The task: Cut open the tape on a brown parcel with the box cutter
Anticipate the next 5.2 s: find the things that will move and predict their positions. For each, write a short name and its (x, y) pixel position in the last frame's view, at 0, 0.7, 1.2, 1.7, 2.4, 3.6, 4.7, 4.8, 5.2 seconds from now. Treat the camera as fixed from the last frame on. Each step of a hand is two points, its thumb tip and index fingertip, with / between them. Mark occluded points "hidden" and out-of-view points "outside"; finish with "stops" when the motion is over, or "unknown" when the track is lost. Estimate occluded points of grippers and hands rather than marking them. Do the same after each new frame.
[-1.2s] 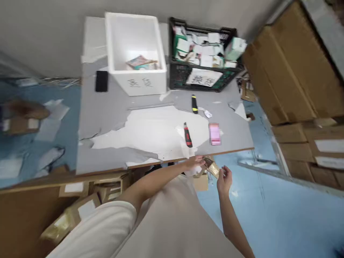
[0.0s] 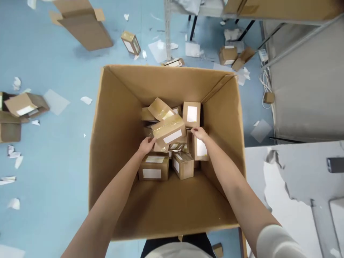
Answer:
brown taped parcel with white label: (169, 132) (169, 138) (253, 190) outside outside outside outside outside outside
left hand: (157, 141)/(153, 140) (151, 140)/(155, 134) (170, 151)/(178, 138) outside outside outside/(275, 250) outside/(296, 255) outside/(296, 256) outside
right hand: (191, 131)/(191, 130) (178, 152)/(186, 139) (227, 193)/(243, 172) outside outside outside outside outside outside

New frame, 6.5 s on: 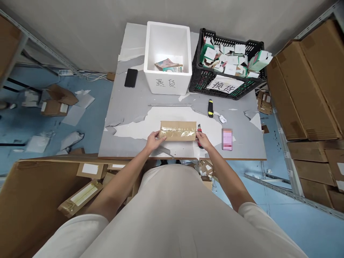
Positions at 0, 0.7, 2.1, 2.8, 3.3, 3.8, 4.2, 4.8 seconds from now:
red and black box cutter: (200, 135) (208, 124) (210, 129) (207, 136) (205, 146) (207, 137) (199, 122) (188, 112)
left hand: (165, 137)/(163, 132) (169, 142)/(170, 135) (166, 141)/(172, 135) (177, 142)/(178, 123) (178, 139)/(177, 122) (174, 129)/(172, 117) (163, 129)/(163, 129) (169, 143)/(169, 144)
right hand: (195, 131)/(192, 134) (207, 131)/(208, 124) (220, 132)/(206, 130) (208, 140)/(206, 134) (205, 152)/(200, 146) (207, 140)/(206, 139) (199, 124)/(199, 123) (186, 113)/(188, 113)

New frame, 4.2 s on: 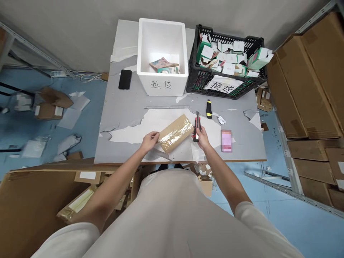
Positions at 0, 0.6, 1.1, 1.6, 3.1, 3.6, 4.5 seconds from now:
red and black box cutter: (197, 127) (186, 116) (196, 152) (200, 131) (200, 140) (199, 150) (202, 134)
left hand: (160, 134)/(160, 134) (167, 148)/(166, 149) (170, 121)/(167, 114) (158, 133)/(155, 132) (170, 144)/(170, 124) (170, 143)/(169, 124) (165, 144)/(153, 129)
right hand: (197, 127)/(198, 127) (183, 117)/(186, 115) (196, 152)/(195, 150) (200, 132)/(200, 131) (200, 144)/(199, 135) (199, 154)/(195, 145) (195, 142)/(197, 137)

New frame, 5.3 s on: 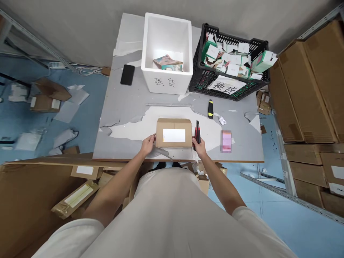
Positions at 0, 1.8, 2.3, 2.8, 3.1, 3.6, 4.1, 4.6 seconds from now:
red and black box cutter: (197, 134) (198, 124) (179, 127) (170, 129) (170, 129) (182, 130) (214, 133) (202, 139)
left hand: (154, 137)/(156, 135) (167, 138)/(164, 134) (167, 147)/(174, 141) (168, 144)/(174, 139) (168, 142)/(174, 139) (167, 141)/(174, 138) (171, 141)/(174, 136) (176, 143)/(174, 123)
right hand: (193, 139)/(193, 139) (191, 130)/(193, 132) (184, 133)/(178, 124) (175, 134)/(167, 127) (175, 134)/(166, 127) (193, 131)/(180, 128) (219, 139)/(214, 130) (204, 143)/(203, 135)

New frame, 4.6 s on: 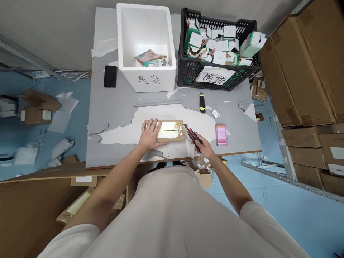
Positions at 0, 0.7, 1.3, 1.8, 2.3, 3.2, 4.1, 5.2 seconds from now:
red and black box cutter: (193, 136) (195, 141) (196, 152) (187, 138) (182, 110) (179, 145) (189, 122) (192, 136)
left hand: (166, 144)/(162, 123) (166, 143)/(162, 123) (165, 143)/(162, 123) (154, 129)/(146, 116) (154, 140)/(155, 144) (162, 127)/(158, 111) (159, 140)/(161, 120) (165, 142)/(161, 121)
right hand: (195, 140)/(194, 132) (197, 145)/(195, 137) (199, 157)/(196, 149) (184, 139)/(186, 138) (179, 114)/(181, 111) (177, 148)/(179, 146) (186, 127)/(188, 123) (193, 142)/(193, 132)

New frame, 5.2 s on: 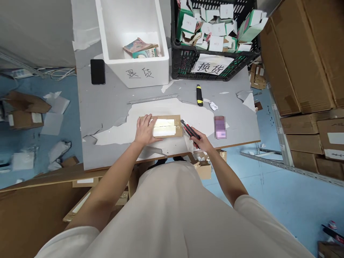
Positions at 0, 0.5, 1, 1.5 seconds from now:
red and black box cutter: (191, 131) (193, 144) (190, 134) (188, 127)
right hand: (191, 138)/(191, 127) (194, 150)/(190, 139) unknown

